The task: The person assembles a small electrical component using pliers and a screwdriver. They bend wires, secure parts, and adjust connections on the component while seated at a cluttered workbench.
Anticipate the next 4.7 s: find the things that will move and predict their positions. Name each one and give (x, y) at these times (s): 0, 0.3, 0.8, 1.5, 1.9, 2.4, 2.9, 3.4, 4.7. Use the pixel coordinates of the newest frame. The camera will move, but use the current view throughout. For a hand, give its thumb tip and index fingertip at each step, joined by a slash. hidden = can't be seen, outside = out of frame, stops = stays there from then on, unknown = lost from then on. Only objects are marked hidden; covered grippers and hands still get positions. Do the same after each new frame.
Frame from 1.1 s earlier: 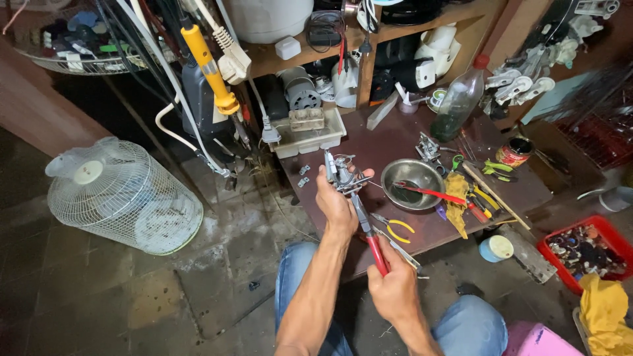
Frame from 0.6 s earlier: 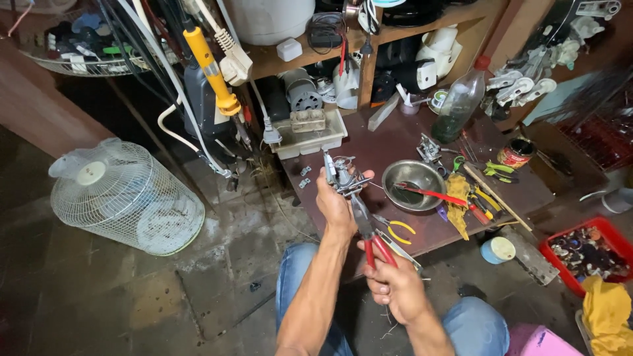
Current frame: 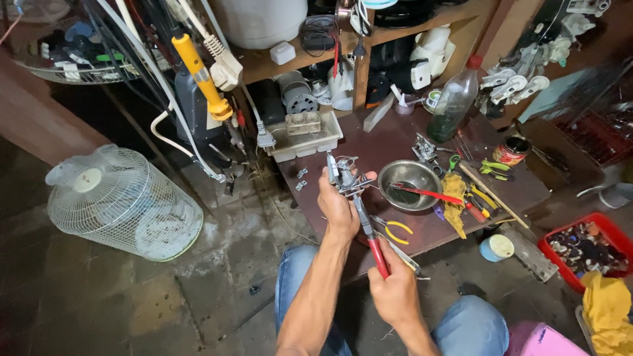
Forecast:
red-handled pliers: (370, 235) (374, 234) (373, 233) (492, 218) (467, 199) (461, 205) (466, 208) stops
metal component with wires: (345, 178) (351, 177) (350, 178) (315, 203) (297, 202) (325, 170) (318, 168) (318, 164) (324, 163)
silver metal valve component: (424, 149) (424, 149) (424, 149) (424, 149) (424, 149) (424, 149) (424, 149) (418, 145) (400, 183)
left hand: (327, 169)/(347, 166) (335, 169)/(352, 168) (334, 169)/(351, 167) (303, 202)/(312, 200) (299, 211)/(293, 212) (313, 165)/(321, 173) (307, 169)/(312, 173) (325, 168)/(319, 173) (403, 217)/(381, 171)
right hand: (376, 270)/(371, 244) (378, 270)/(364, 249) (374, 271)/(371, 242) (475, 231)/(490, 231) (458, 214)/(478, 203) (454, 218)/(470, 203) (472, 212)/(485, 206) (422, 150)/(427, 144) (411, 196)/(410, 185)

